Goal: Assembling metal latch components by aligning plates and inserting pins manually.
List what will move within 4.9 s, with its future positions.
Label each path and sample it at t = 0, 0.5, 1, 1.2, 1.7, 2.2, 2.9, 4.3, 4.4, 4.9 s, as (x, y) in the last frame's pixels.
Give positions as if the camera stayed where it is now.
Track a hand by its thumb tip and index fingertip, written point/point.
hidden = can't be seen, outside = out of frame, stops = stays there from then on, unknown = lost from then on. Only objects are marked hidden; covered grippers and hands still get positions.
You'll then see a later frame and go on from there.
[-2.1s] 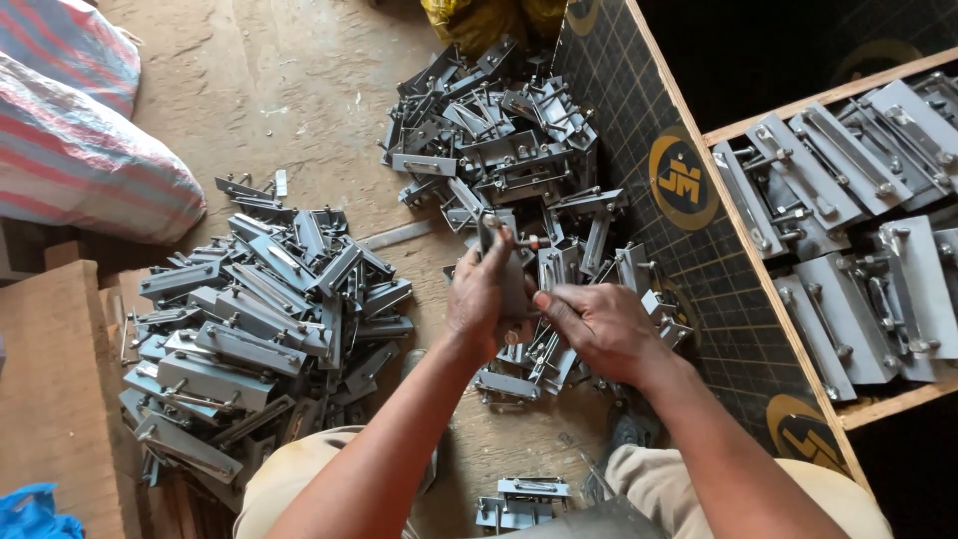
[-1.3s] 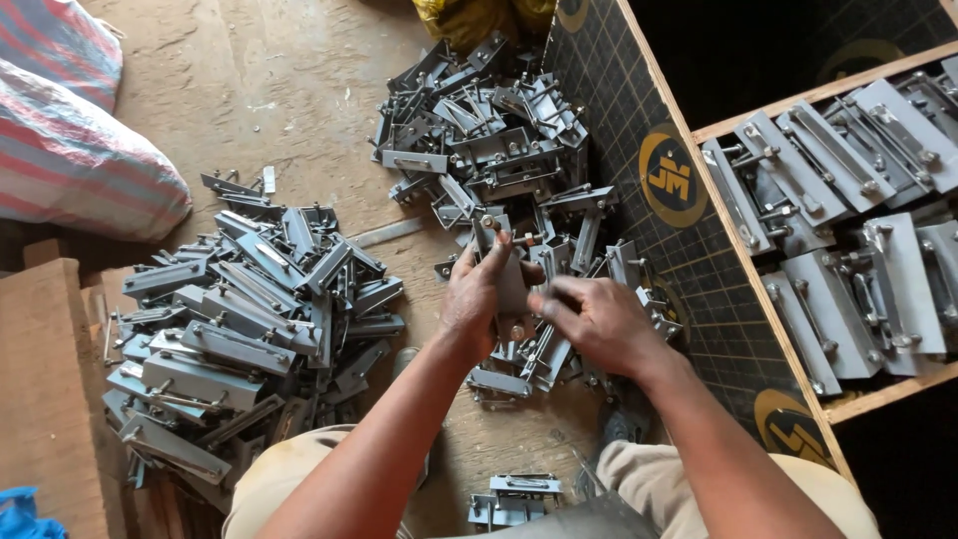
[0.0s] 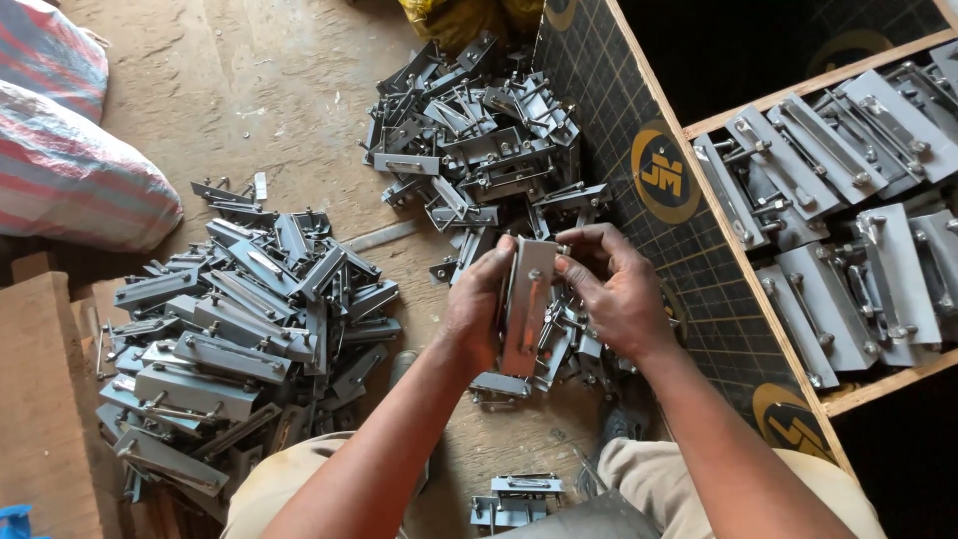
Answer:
grey metal latch with bolts: (527, 307) (525, 313) (529, 316) (527, 316) (505, 300) (470, 281) (479, 283) (487, 289) (488, 290) (480, 304)
left hand: (516, 239)/(530, 254) (512, 244)/(525, 259) (517, 246)/(534, 263) (516, 246)/(531, 260) (487, 221)/(508, 244) (442, 219)/(466, 239) (444, 221)/(473, 239) (513, 257)/(493, 231) (496, 259)/(487, 230) (502, 277)/(511, 232)
right hand: (563, 259)/(560, 239) (565, 256)/(558, 263) (569, 250)/(559, 270) (561, 255)/(553, 283) (554, 256)/(548, 297) (514, 337)/(522, 324) (522, 312)/(542, 342) (571, 257)/(516, 283) (570, 255)/(513, 277) (540, 277)/(513, 274)

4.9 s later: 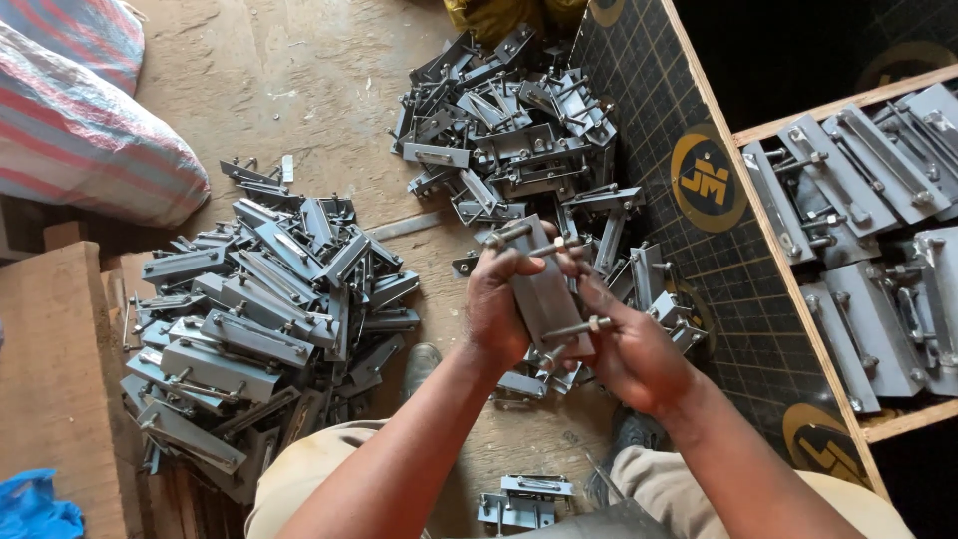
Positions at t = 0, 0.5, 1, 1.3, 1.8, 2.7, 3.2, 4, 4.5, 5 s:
grey metal latch with bolts: (545, 292) (574, 305) (398, 272) (249, 222) (239, 208) (252, 204) stops
grey metal latch with bolts: (479, 190) (479, 190) (479, 190) (479, 190) (479, 190) (472, 185) (467, 190) (525, 275) (528, 284) (507, 290)
left hand: (543, 270)/(552, 225) (539, 272)/(548, 237) (214, 294)/(205, 277) (234, 310)/(202, 298) (233, 309)/(201, 302) (312, 251)/(306, 241) (381, 236)/(394, 245) (475, 223)/(505, 243) (500, 239)/(510, 239) (528, 244)/(492, 241)
right hand: (581, 272)/(551, 268) (630, 336)/(601, 299) (408, 303)/(409, 244) (247, 224)/(262, 206) (240, 220)/(255, 208) (483, 201)/(486, 183) (465, 204)/(482, 183) (534, 282)/(545, 259) (524, 287)/(527, 264) (570, 265)/(566, 244)

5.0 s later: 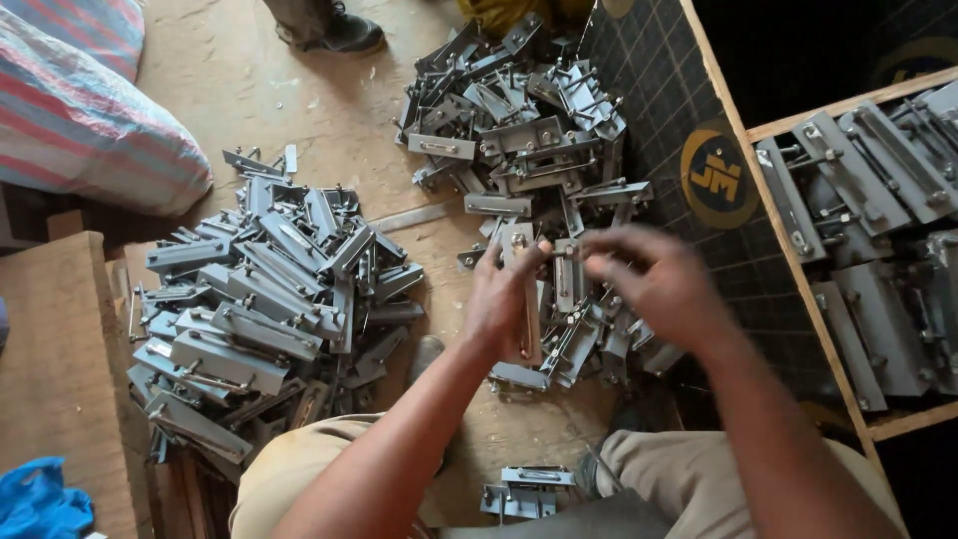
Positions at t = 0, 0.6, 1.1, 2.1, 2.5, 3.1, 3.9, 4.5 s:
grey metal latch with bolts: (522, 293) (537, 295) (538, 316) (536, 313) (523, 297) (511, 289) (516, 307) (518, 300)
left hand: (546, 247)/(505, 242) (564, 256)/(552, 257) (572, 259)/(548, 271) (561, 286)/(544, 286) (550, 260)/(510, 263) (549, 248)/(490, 231) (554, 271)/(504, 249) (565, 260)/(521, 240)
right hand: (590, 270)/(585, 248) (593, 232)/(575, 276) (580, 256)/(560, 274) (569, 253)/(561, 272) (561, 253)/(554, 250) (562, 254)/(560, 274) (573, 253)/(571, 301) (567, 252)/(564, 298)

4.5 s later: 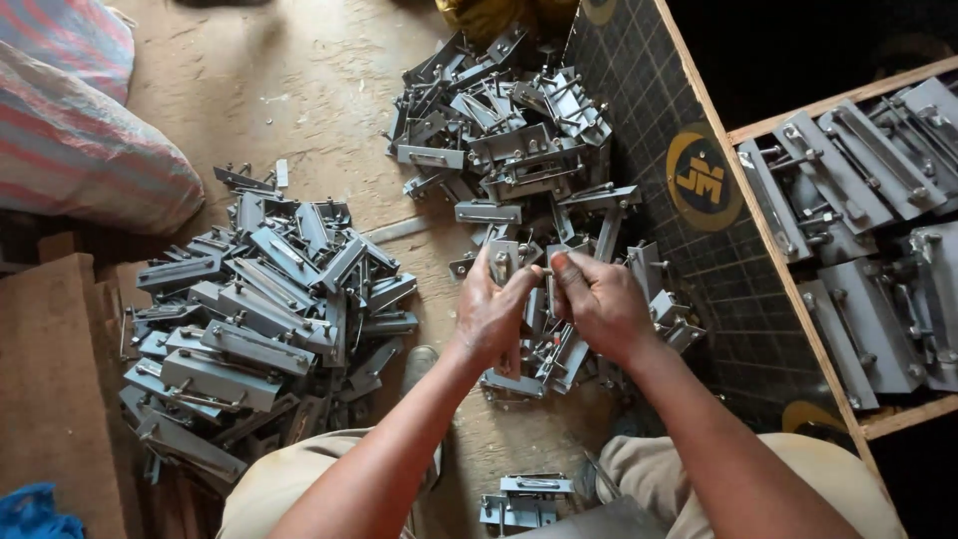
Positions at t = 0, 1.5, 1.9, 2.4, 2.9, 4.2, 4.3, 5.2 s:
left hand: (552, 264)/(509, 245) (539, 271)/(519, 256) (548, 275)/(518, 252) (545, 273)/(522, 266) (509, 259)/(495, 269) (514, 258)/(501, 269) stops
right hand: (555, 256)/(553, 302) (547, 273)/(547, 272) (558, 256)/(552, 294) (560, 258)/(550, 299) (540, 288)/(564, 335) (538, 307)/(568, 344) (539, 313)/(565, 335) (532, 316)/(572, 335)

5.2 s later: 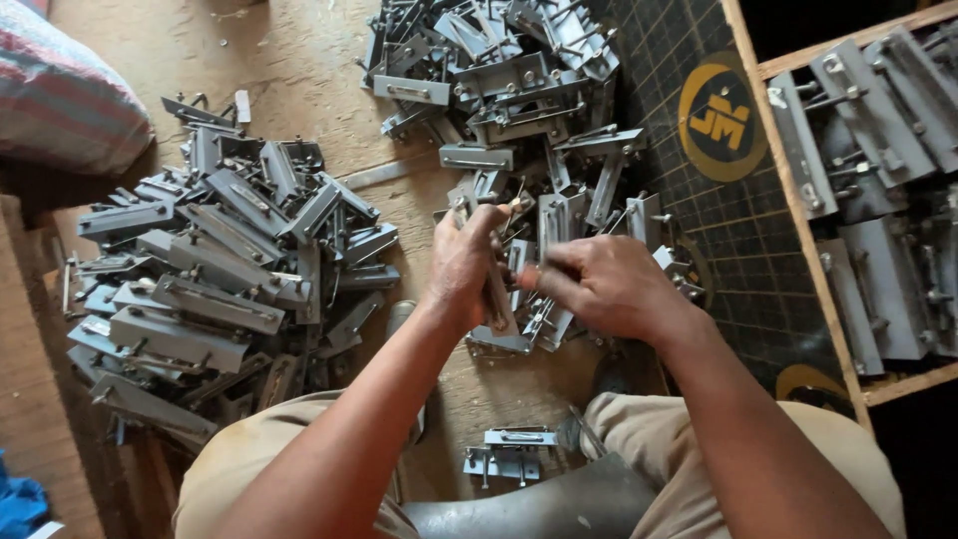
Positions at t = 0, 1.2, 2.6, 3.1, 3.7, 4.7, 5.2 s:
grey metal latch with bolts: (486, 264) (519, 278) (532, 279) (563, 227) (570, 248) (555, 256) (556, 257)
left hand: (510, 205)/(494, 215) (515, 203)/(525, 219) (551, 220)/(552, 234) (574, 178)/(567, 195) (596, 167)/(585, 193) (566, 179)/(564, 206) (572, 177)/(571, 211)
right hand: (524, 271)/(567, 293) (552, 218)/(550, 237) (561, 210)/(557, 245) (597, 141)/(580, 192) (608, 191)/(598, 204) (594, 187)/(587, 221) (601, 174)/(589, 245)

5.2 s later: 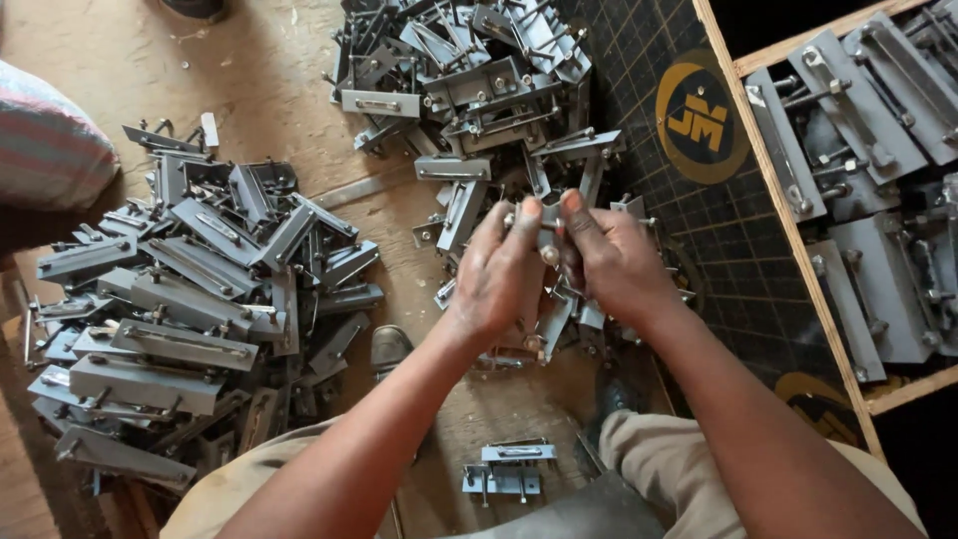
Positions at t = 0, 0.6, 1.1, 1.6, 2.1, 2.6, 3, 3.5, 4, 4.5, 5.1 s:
grey metal latch with bolts: (530, 280) (532, 280) (532, 283) (530, 280) (489, 255) (476, 247) stops
left hand: (539, 195)/(544, 228) (538, 198)/(541, 230) (537, 207)/(540, 229) (532, 203)/(538, 231) (447, 165)/(479, 195) (426, 168)/(442, 190) (424, 166)/(446, 185) (430, 168)/(444, 183) (427, 164)/(447, 191) stops
right hand: (571, 189)/(565, 265) (556, 196)/(549, 244) (555, 203)/(546, 257) (556, 201)/(546, 235) (535, 279)/(530, 290) (513, 308)/(509, 281) (520, 303)/(515, 292) (510, 270)/(543, 316) (511, 314)/(525, 300) (501, 281)/(536, 311) (506, 294)/(517, 303)

